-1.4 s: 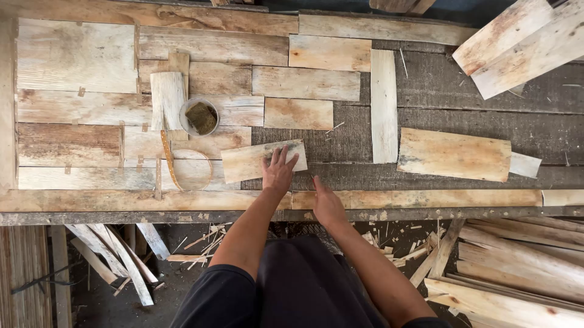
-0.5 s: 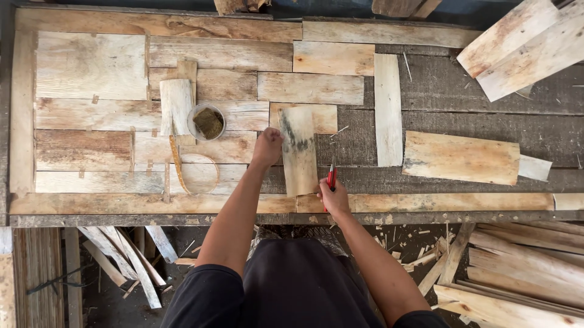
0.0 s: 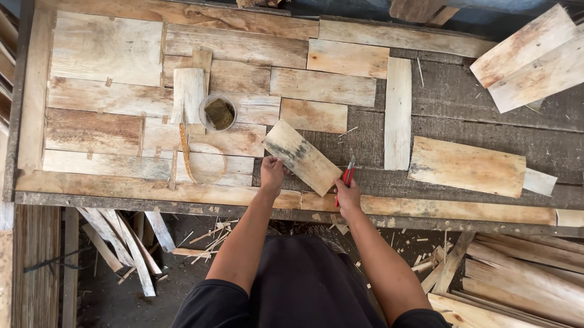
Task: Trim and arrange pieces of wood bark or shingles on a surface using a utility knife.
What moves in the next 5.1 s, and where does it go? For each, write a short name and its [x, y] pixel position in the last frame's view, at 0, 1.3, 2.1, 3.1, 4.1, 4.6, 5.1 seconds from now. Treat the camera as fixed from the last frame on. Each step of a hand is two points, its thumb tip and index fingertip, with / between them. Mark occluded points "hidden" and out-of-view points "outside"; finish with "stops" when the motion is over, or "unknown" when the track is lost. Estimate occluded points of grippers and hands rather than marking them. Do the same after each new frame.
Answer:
pale wood veneer piece with dark stain: [302, 158] [298, 150] [295, 163] [293, 169] stops
red utility knife: [346, 179] [360, 160] [342, 169] [336, 166] stops
left hand: [281, 157]/[279, 158] [291, 169]/[289, 165] [293, 191]/[290, 170] [288, 194]/[289, 171] stops
right hand: [336, 178]/[338, 179] [350, 163]/[350, 168] [331, 171]/[333, 172] [328, 171]/[337, 164] [327, 175]/[335, 170] [327, 177]/[339, 158] [327, 177]/[336, 160]

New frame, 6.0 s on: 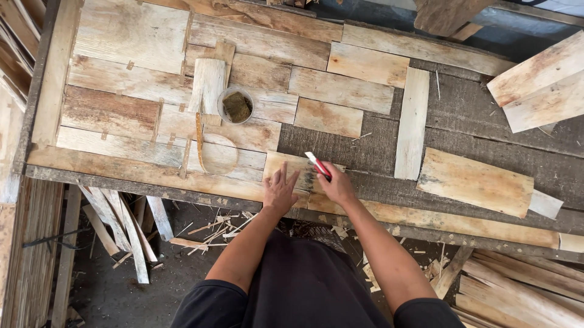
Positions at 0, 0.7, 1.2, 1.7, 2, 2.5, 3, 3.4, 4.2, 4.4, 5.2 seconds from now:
red utility knife: [320, 167] [285, 161] [281, 160] stops
right hand: [319, 175]/[319, 167] [289, 165]/[283, 152] [286, 164]/[280, 152] [287, 164]/[280, 151] [288, 165]/[281, 152] [289, 163]/[282, 151] [288, 163]/[281, 151] [287, 163]/[282, 152] [289, 161]/[281, 151] [290, 161]/[280, 151] [294, 159]/[280, 152]

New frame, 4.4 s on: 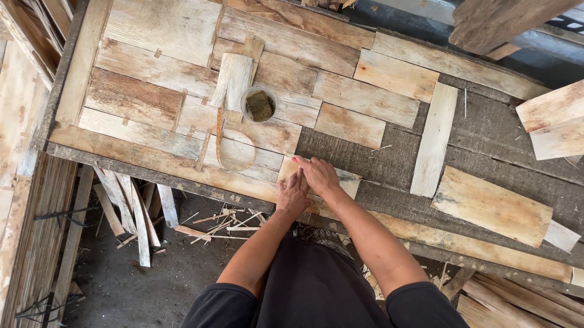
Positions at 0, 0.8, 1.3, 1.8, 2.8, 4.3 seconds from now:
red utility knife: [297, 162] [297, 162] [297, 162] [299, 163] [299, 163] [316, 164]
right hand: [306, 167]/[297, 156] [310, 166]/[298, 156] [307, 167]/[298, 157] [311, 169]/[300, 158] [312, 167]/[302, 161] [319, 170]/[320, 172]

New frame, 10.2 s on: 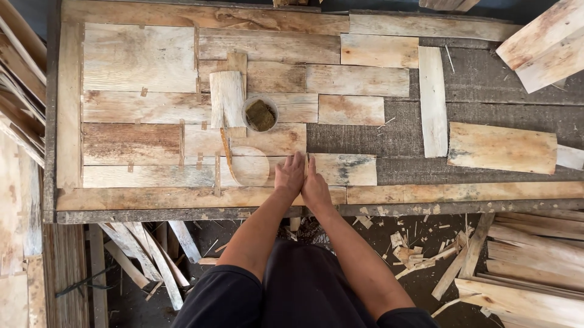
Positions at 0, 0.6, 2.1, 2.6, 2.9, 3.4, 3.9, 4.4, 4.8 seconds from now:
red utility knife: [308, 163] [307, 163] [318, 156] [318, 155] [318, 155] [319, 156] [317, 157] [310, 161] [308, 162]
left hand: [299, 176]/[301, 154] [298, 178]/[302, 155] [296, 176]/[300, 157] [297, 161]/[290, 146] [294, 158]/[290, 147] [297, 160]/[298, 151] [300, 176]/[302, 158] stops
right hand: [305, 180]/[316, 156] [307, 175]/[315, 156] [315, 164]/[328, 142] [315, 165]/[328, 141] [316, 165]/[328, 141] [315, 164]/[327, 142] [314, 164]/[323, 144] [311, 174]/[315, 153] [309, 175]/[313, 154]

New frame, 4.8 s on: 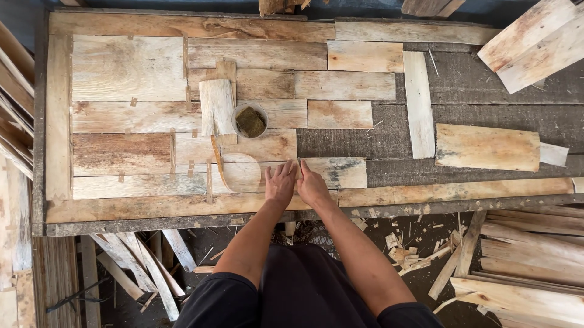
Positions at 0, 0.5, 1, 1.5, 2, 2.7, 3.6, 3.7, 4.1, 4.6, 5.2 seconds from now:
red utility knife: [300, 167] [303, 165] [306, 164] [310, 162] [307, 164] [303, 164] [304, 164] [303, 164] [306, 166] [354, 163] [362, 167]
left hand: [290, 182]/[294, 164] [287, 185]/[293, 164] [288, 183]/[293, 163] [292, 182]/[293, 166] [293, 182]/[292, 164] [291, 163]/[283, 153] [282, 166]/[280, 165] [276, 173]/[277, 168] [295, 189]/[298, 174] [303, 183]/[296, 171] [309, 184]/[301, 167]
right hand: [301, 179]/[305, 159] [298, 179]/[303, 159] [297, 181]/[303, 159] [308, 171]/[314, 150] [306, 172]/[312, 149] [303, 175]/[314, 148] [302, 175]/[313, 150] [303, 175]/[312, 150] [306, 175]/[314, 152] [349, 165]/[358, 153] [358, 172]/[363, 165]

